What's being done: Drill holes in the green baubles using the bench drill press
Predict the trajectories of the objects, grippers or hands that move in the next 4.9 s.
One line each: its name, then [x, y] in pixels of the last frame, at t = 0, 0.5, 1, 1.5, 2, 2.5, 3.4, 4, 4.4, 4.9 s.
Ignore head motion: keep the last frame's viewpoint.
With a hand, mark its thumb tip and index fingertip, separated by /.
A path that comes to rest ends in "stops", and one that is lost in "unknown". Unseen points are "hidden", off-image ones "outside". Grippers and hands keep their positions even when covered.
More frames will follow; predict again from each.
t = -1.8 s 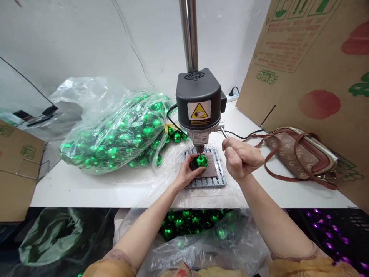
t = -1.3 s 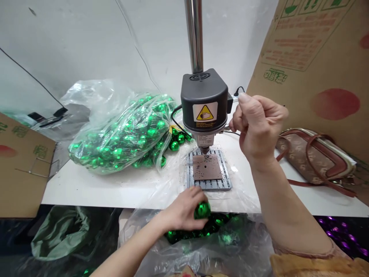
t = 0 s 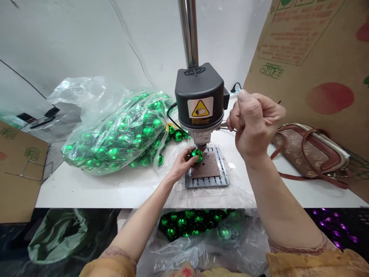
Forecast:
shiny green bauble: [197, 156] [204, 159] [205, 160] [205, 159] [205, 160] hidden hidden hidden hidden hidden
shiny green bauble: [178, 135] [178, 135] [178, 135] [178, 135] [178, 135] [178, 135] [183, 139] [200, 160] [203, 158] [204, 159]
left hand: [200, 155]/[197, 147] [206, 166]/[203, 153] [207, 164]/[202, 154] [208, 164]/[202, 154] [208, 164]/[202, 154] [193, 187]/[192, 182] [181, 138]/[184, 135] [204, 163]/[198, 152] [204, 162]/[199, 152] [206, 162]/[202, 153]
right hand: [244, 90]/[242, 124] [245, 91]/[244, 125] [242, 98]/[244, 130] [238, 128]/[249, 150] [235, 114]/[242, 142] [238, 88]/[241, 122] [239, 90]/[240, 123] [240, 89]/[242, 124] [243, 86]/[242, 122] [231, 60]/[235, 102]

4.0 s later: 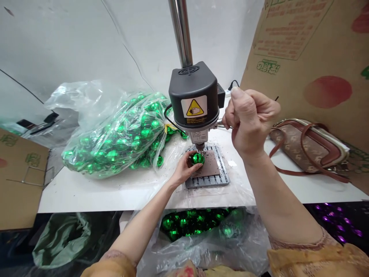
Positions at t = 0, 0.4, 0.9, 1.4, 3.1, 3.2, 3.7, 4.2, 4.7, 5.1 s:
shiny green bauble: [184, 135] [184, 135] [184, 135] [184, 135] [184, 135] [184, 135] [184, 135] [183, 135] [191, 157] [198, 156]
left hand: [203, 163]/[197, 152] [203, 161]/[198, 151] [206, 161]/[201, 152] [208, 164]/[202, 152] [207, 163]/[202, 152] [207, 163]/[201, 153] [192, 187]/[191, 183] [191, 137]/[186, 129] [193, 157]/[188, 151] [201, 161]/[196, 150]
right hand: [232, 87]/[237, 122] [234, 84]/[236, 120] [222, 58]/[229, 100] [226, 75]/[234, 110] unknown

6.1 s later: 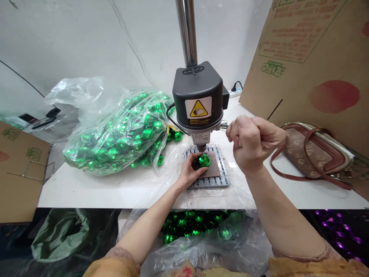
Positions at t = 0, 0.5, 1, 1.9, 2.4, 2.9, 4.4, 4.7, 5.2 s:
shiny green bauble: [178, 136] [178, 136] [178, 136] [178, 136] [177, 137] [192, 155] [204, 161] stops
left hand: [209, 167]/[201, 155] [208, 167]/[201, 155] [208, 167]/[201, 155] [183, 164]/[185, 161] [183, 140]/[179, 135] [191, 153]/[189, 147] [209, 166]/[202, 155] stops
right hand: [239, 116]/[246, 144] [235, 135]/[247, 155] [230, 147]/[244, 162] [240, 95]/[240, 129] [240, 99]/[242, 131] [242, 98]/[243, 131] [237, 131]/[246, 152] [235, 138]/[244, 157] [236, 116]/[243, 143]

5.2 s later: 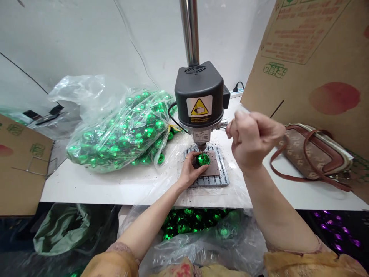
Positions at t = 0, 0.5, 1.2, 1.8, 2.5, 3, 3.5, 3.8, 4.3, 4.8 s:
shiny green bauble: [160, 158] [160, 158] [157, 157] [181, 154] [198, 157] [205, 159] [204, 160] [204, 159] [204, 160] [200, 202]
left hand: [209, 165]/[201, 154] [190, 203]/[188, 193] [166, 159]/[166, 157] [178, 149]/[178, 145] [198, 156]/[194, 151] [208, 163]/[203, 153] [209, 164]/[203, 152] [209, 164]/[203, 153] [209, 164]/[202, 155] [207, 213]/[202, 196]
right hand: [236, 115]/[242, 142] [238, 90]/[240, 124] [239, 91]/[240, 124] [244, 93]/[242, 126] [243, 96]/[242, 127] [242, 96]/[242, 127] [240, 112]/[243, 140] [238, 127]/[246, 150] [231, 144]/[244, 161] [236, 90]/[241, 125]

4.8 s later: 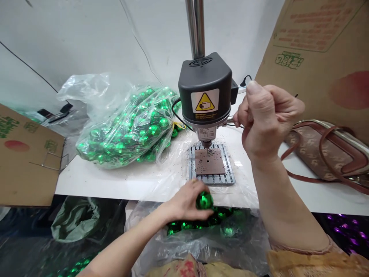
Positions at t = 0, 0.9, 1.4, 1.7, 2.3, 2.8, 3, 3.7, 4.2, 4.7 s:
shiny green bauble: hidden [177, 132] [193, 151] [201, 154] [208, 157] [209, 157] [209, 157] [209, 158] [194, 226] hidden
left hand: [211, 212]/[207, 194] [184, 136]/[185, 130] [195, 151]/[186, 147] [203, 154]/[195, 149] [213, 164]/[206, 151] [214, 164]/[207, 152] [215, 164]/[207, 151] [215, 164]/[207, 151] [200, 218]/[200, 201] [179, 150]/[180, 144]
right hand: [246, 82]/[250, 121] [252, 87]/[251, 125] [251, 88]/[250, 126] [256, 89]/[252, 123] [255, 87]/[252, 125] [249, 114]/[252, 143] [250, 124]/[254, 148] [248, 117]/[251, 145] [248, 83]/[249, 121] [251, 87]/[249, 124]

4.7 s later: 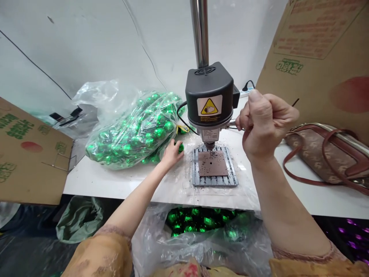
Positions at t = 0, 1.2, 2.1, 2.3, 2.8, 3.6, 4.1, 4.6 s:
drill press feed lever: [239, 122] [240, 122] [239, 124] [239, 124] [238, 127] [237, 130] [240, 121] [238, 121]
shiny green bauble: [179, 147] [211, 156] [213, 158] [213, 158] [213, 158] [212, 159] [207, 174] hidden
left hand: [183, 152]/[184, 146] [210, 159]/[206, 148] [216, 165]/[209, 153] [215, 165]/[209, 153] [216, 166]/[210, 153] [216, 166]/[209, 153] [210, 178]/[204, 166] [182, 159]/[189, 157]
right hand: [252, 92]/[251, 126] [256, 95]/[254, 127] [252, 104]/[253, 134] [252, 108]/[254, 137] [250, 126]/[258, 149] [241, 143]/[255, 159] [251, 84]/[253, 120] [250, 92]/[250, 124]

